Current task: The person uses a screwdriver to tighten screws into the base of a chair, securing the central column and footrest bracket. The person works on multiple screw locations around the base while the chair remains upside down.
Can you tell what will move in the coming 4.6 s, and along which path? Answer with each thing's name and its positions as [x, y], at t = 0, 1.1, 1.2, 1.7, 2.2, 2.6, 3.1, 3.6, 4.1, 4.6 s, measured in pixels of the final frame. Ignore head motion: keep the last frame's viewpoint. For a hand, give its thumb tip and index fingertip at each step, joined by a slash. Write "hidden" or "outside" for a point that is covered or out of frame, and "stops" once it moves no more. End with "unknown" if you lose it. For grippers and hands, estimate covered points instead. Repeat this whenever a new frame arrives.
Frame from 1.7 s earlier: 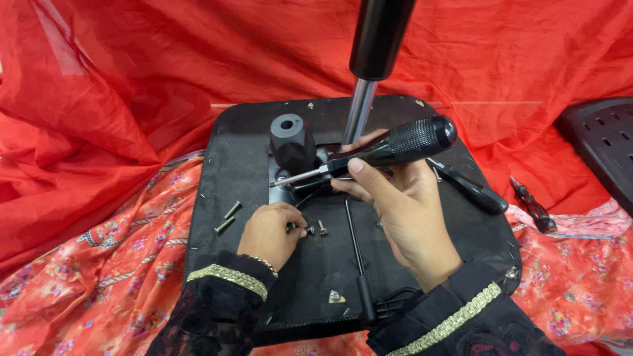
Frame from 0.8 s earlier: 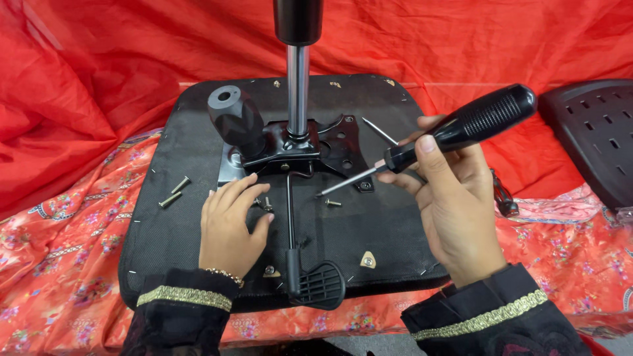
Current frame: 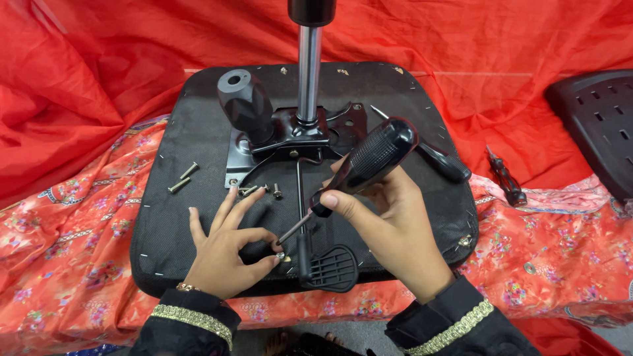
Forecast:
large screwdriver with ribbed black handle: [346, 181] [313, 196] [308, 191] [284, 178] [306, 177] [298, 172] [302, 175] [314, 185] [317, 175] [311, 178]
left hand: [274, 264]/[276, 249] [278, 261]/[281, 247] [278, 261]/[282, 247] [282, 262]/[280, 241] [288, 257]/[286, 242] [284, 255]/[283, 246] [284, 258]/[288, 245] stops
right hand: [329, 198]/[338, 172] [293, 217]/[305, 193] [285, 211]/[292, 188] [271, 201]/[269, 162] [287, 200]/[286, 169] [283, 196]/[287, 160] [286, 200]/[295, 159] [281, 203]/[293, 174] [290, 192]/[301, 158] [286, 189]/[301, 147]

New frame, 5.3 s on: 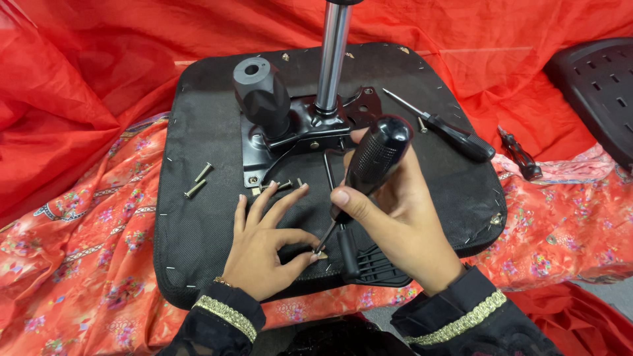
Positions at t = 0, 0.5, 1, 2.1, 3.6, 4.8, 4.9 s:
large screwdriver with ribbed black handle: [362, 179] [359, 188] [344, 179] [327, 179] [342, 186] stops
left hand: [314, 260]/[315, 249] [312, 264]/[315, 252] [315, 264]/[306, 253] [338, 197]/[333, 133] [370, 208]/[365, 132] [364, 208]/[356, 150] [354, 204]/[355, 150]
right hand: [336, 193]/[354, 137] [329, 210]/[354, 142] [324, 205]/[333, 146] [329, 200]/[331, 150] [327, 219]/[321, 182] [335, 218]/[319, 182] [337, 217]/[321, 181]

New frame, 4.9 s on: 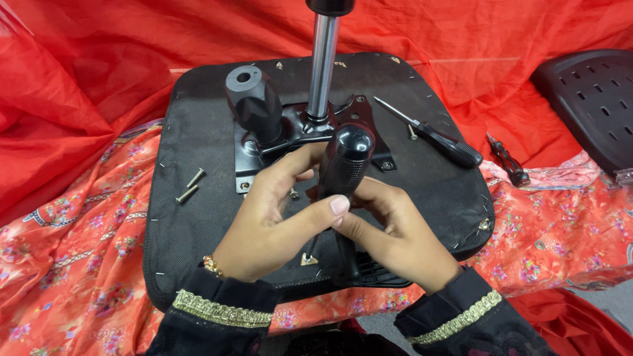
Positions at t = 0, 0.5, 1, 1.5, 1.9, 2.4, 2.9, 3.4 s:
large screwdriver with ribbed black handle: [335, 188] [346, 194] [334, 198] [323, 205] [312, 193] [309, 196] [310, 192] [330, 191]
left hand: [349, 206]/[351, 153] [362, 216]/[360, 161] [361, 225]/[352, 164] [355, 232]/[342, 169] [318, 209]/[326, 161] [347, 208]/[344, 150] [352, 205]/[340, 145] [359, 207]/[347, 131]
right hand: [333, 219]/[318, 184] [336, 225]/[325, 188] [331, 231]/[319, 200] [316, 243]/[307, 210] [308, 230]/[296, 192] [309, 222]/[308, 171] [303, 216]/[311, 165] [308, 219]/[306, 169]

